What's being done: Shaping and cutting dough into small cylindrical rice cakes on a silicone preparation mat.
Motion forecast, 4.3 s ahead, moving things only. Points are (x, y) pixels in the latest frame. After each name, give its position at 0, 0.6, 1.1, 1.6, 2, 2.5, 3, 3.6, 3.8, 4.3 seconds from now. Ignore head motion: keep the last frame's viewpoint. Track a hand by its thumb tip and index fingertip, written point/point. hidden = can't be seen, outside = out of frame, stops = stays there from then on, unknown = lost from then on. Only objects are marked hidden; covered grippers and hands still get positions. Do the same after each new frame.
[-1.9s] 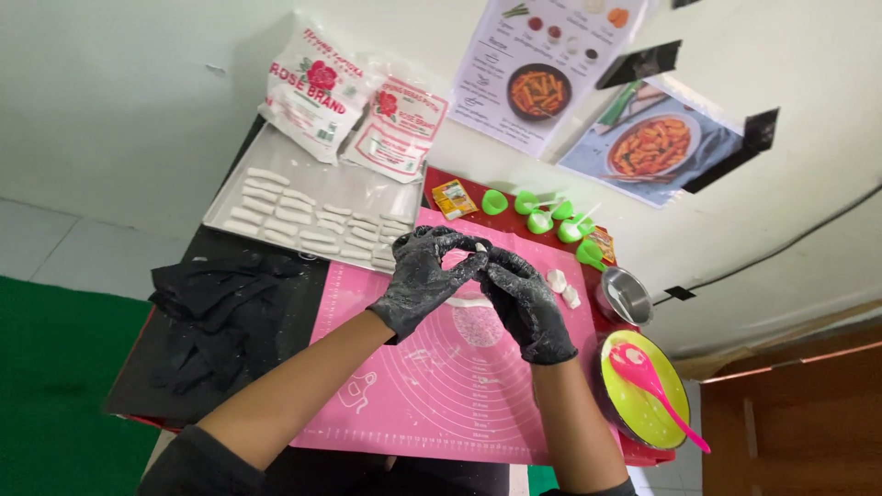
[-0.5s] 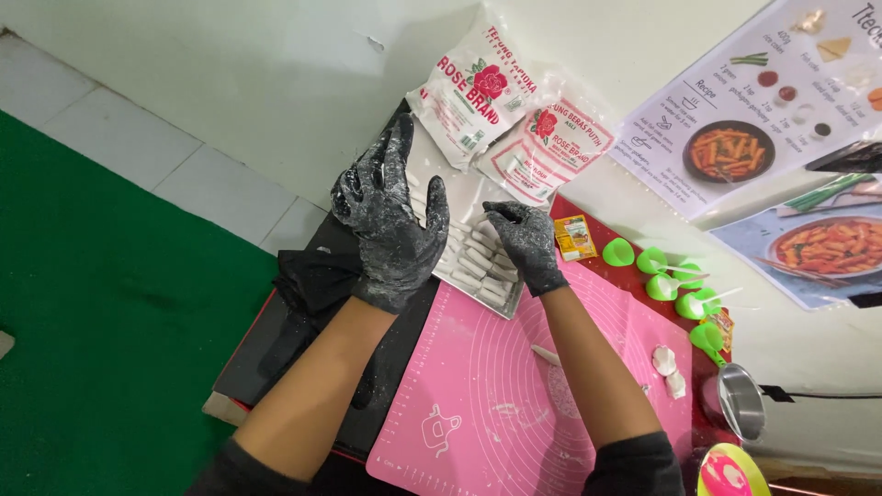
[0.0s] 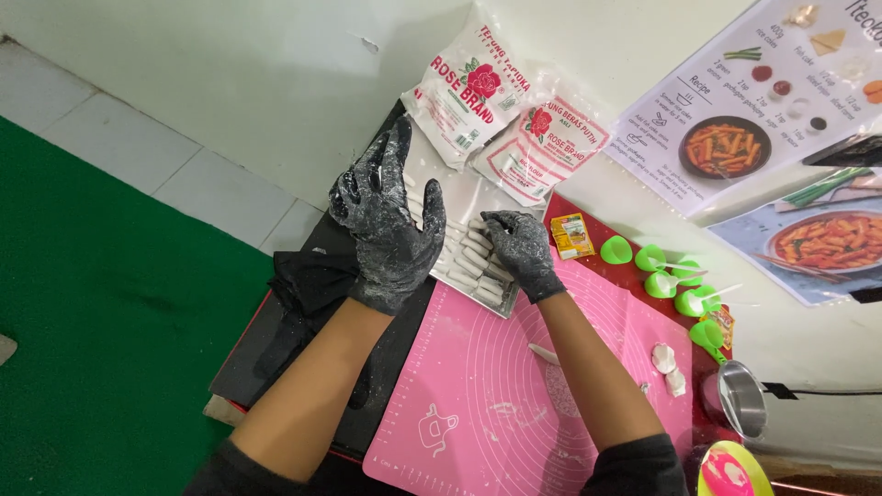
green-handled knife: hidden hidden (631, 456) (631, 456) (631, 456) (646, 448) (592, 427) (584, 426) (580, 424) (571, 421)
white cylindrical dough piece: (482, 225) (483, 228) (511, 247) stops
left hand: (435, 174)/(400, 136) (432, 181)/(396, 128) (447, 196)/(423, 138) (513, 308)/(528, 283) (523, 341)/(542, 315) (526, 342)/(549, 313) (525, 344)/(549, 310) (522, 343)/(552, 306) stops
right hand: (492, 224)/(484, 213) (493, 230)/(488, 220) (535, 235)/(536, 229) (660, 460)/(673, 440) (608, 453)/(644, 441) (627, 454)/(640, 443) (570, 443)/(590, 416) (566, 442)/(581, 415) (560, 443)/(576, 412) (547, 439)/(570, 408)

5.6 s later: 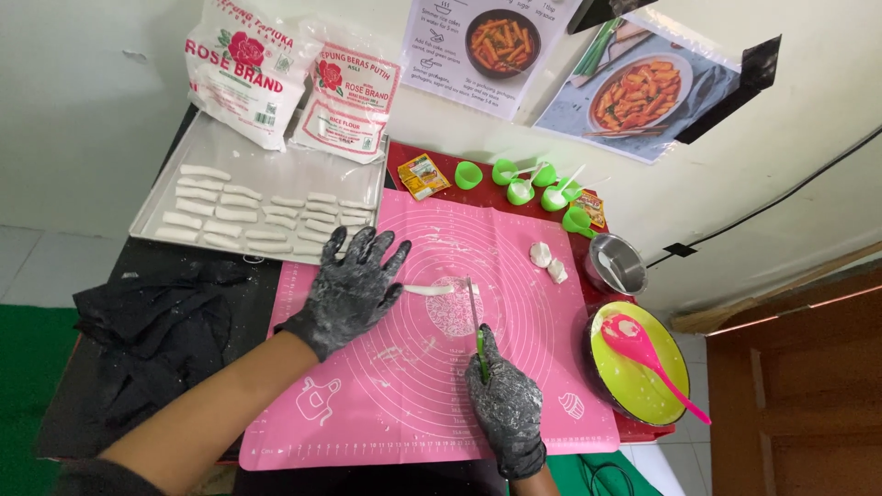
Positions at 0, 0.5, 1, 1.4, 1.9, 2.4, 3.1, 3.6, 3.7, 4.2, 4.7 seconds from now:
green-handled knife: (480, 335) (491, 335) (518, 344) (508, 340) (505, 336) (506, 335) (519, 338) (525, 339) (535, 343) (557, 352) (557, 352)
small white dough lump: hidden hidden hidden (472, 290) (475, 287) (470, 275) (480, 271) stops
left hand: (402, 287)/(410, 245) (471, 289)/(459, 277) (471, 274)/(452, 274) (471, 275)/(451, 276) (476, 272)/(459, 278) (478, 279)/(463, 282) (478, 276)/(480, 273) (473, 269)/(467, 285) (473, 268)/(467, 283) (485, 268)/(481, 277) (490, 271)/(483, 267)
right hand: (475, 363)/(487, 327) (481, 364)/(492, 330) (515, 373)/(513, 337) (502, 366)/(499, 331) (494, 364)/(497, 328) (494, 369)/(496, 333) (496, 370)/(501, 333) (501, 379)/(507, 339) (507, 380)/(515, 341) (518, 346)/(539, 314) (474, 306)/(481, 283)

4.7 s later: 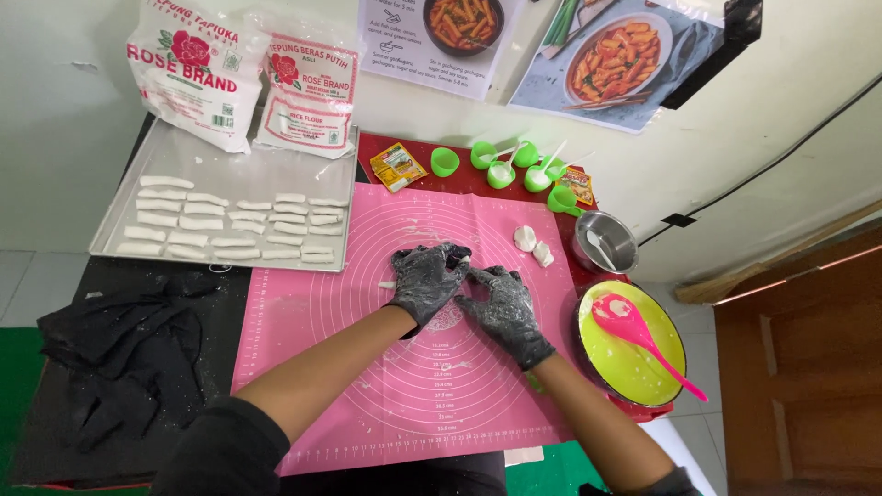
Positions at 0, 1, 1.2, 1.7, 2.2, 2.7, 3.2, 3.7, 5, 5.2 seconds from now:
small white dough lump: (464, 259) (463, 250) (455, 246) (427, 240) (423, 249) (441, 248) (439, 273) (447, 284) (502, 280) (509, 280)
left hand: (470, 260)/(464, 256) (454, 231)/(463, 232) (439, 232)/(446, 229) (425, 266)/(414, 232) (411, 242)/(420, 245) (422, 233)/(433, 259) (440, 275)/(432, 265) (436, 298)/(435, 286) (380, 254)/(391, 222) (385, 258)/(397, 230)
right hand: (457, 297)/(464, 272) (460, 256)/(466, 239) (451, 246)/(456, 230) (410, 242)/(413, 222) (417, 247)/(420, 233) (429, 262)/(435, 243) (440, 285)/(438, 267) (445, 286)/(448, 267) (539, 265)/(534, 245) (530, 290)/(528, 274)

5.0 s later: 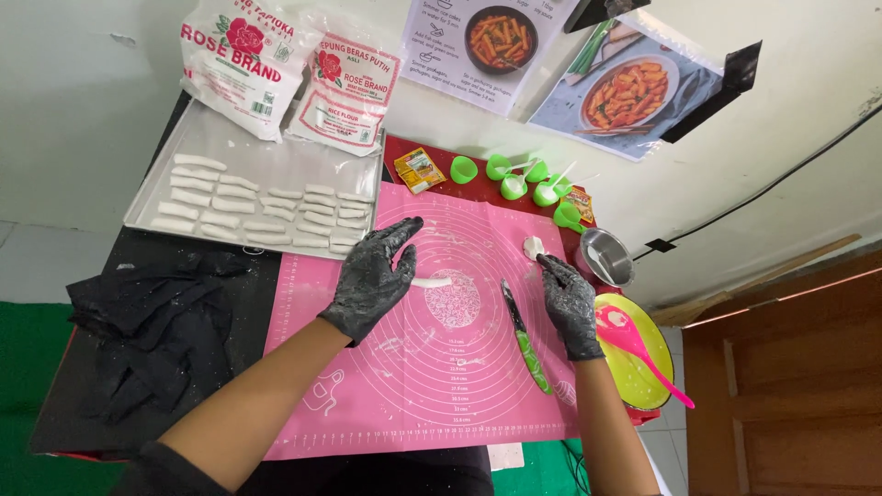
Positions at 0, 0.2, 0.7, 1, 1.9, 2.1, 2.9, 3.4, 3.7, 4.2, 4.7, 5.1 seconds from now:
green-handled knife: (522, 336) (522, 336) (531, 341) (491, 336) (441, 340) (441, 340) (440, 340) (442, 341) (442, 340) (445, 338) (448, 336) (455, 337)
left hand: (411, 250)/(424, 221) (413, 255)/(428, 229) (392, 238)/(400, 210) (397, 248)/(403, 223) (399, 260)/(399, 239) (400, 261)/(398, 241) (402, 267)/(402, 244) (401, 294)/(416, 267) (403, 298)/(422, 271) (404, 300)/(425, 279) stops
right hand: (548, 274)/(543, 255) (540, 296)/(538, 281) (529, 342)/(538, 317) (490, 344)/(495, 313) (441, 352)/(447, 316) (441, 351)/(446, 317) (436, 352)/(446, 316) (440, 351)/(443, 317) (439, 351)/(443, 316) (444, 350)/(447, 318) (449, 348)/(451, 318) (456, 347)/(459, 322)

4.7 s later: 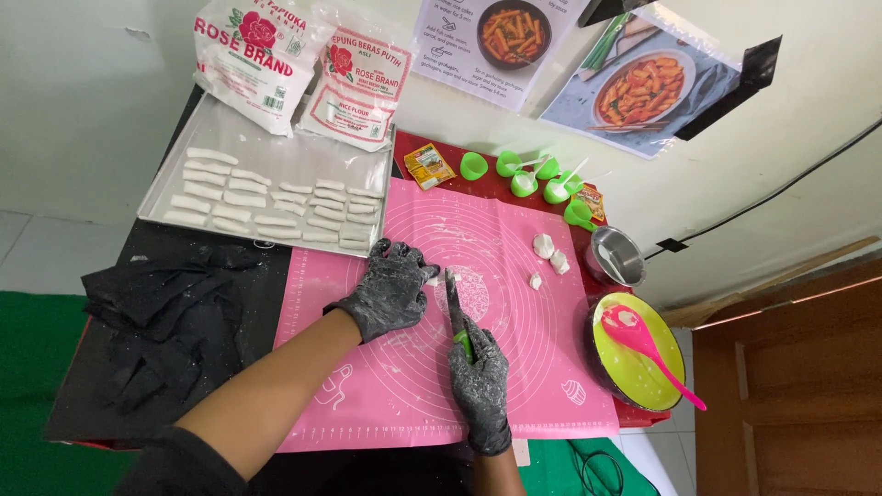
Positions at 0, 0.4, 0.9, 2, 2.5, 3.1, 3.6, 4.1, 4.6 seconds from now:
green-handled knife: (460, 332) (467, 332) (493, 335) (541, 339) (547, 342) (538, 340) (528, 351) (509, 371) (509, 371)
white tapered dough piece: (431, 281) (431, 284) (431, 284) (431, 289) (429, 284) (434, 247) (437, 250) (435, 274) (427, 277)
left hand: (418, 298)/(438, 274) (420, 293)/(437, 281) (419, 287)/(431, 281) (426, 296)/(424, 282) (431, 284)/(425, 284) (432, 243)/(441, 241) (429, 237)/(440, 248) (431, 242)/(431, 279) (427, 231)/(429, 267)
right hand: (460, 344)/(463, 314) (467, 343)/(470, 319) (489, 343)/(495, 321) (539, 351)/(542, 331) (545, 351)/(547, 331) (543, 339)/(551, 318) (498, 301)/(500, 270) (444, 255)/(441, 246) (446, 281)/(437, 256)

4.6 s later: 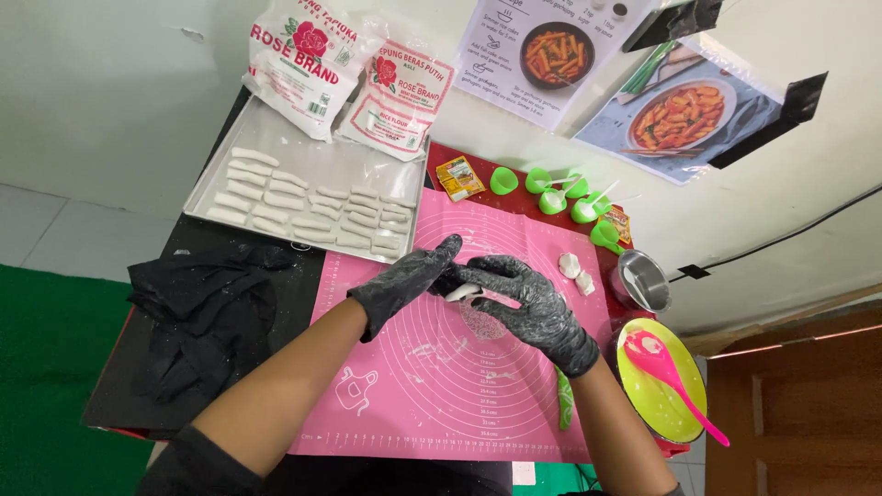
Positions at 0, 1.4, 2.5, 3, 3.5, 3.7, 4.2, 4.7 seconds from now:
white tapered dough piece: (463, 292) (490, 251) (331, 173) (331, 180) (328, 184) (327, 185) (330, 188) (324, 183)
left hand: (459, 244)/(456, 279) (463, 251)/(461, 248) (488, 364)/(466, 366) (488, 363)/(468, 361) (488, 365)/(467, 361) (488, 365)/(467, 362) (489, 366)/(470, 359) (478, 328)/(478, 301)
right hand: (477, 296)/(470, 271) (493, 254)/(489, 236) (328, 170)/(327, 166) (324, 181)/(331, 174) (344, 184)/(329, 174) (343, 186)/(331, 177) (348, 183)/(334, 177) (420, 183)/(413, 174)

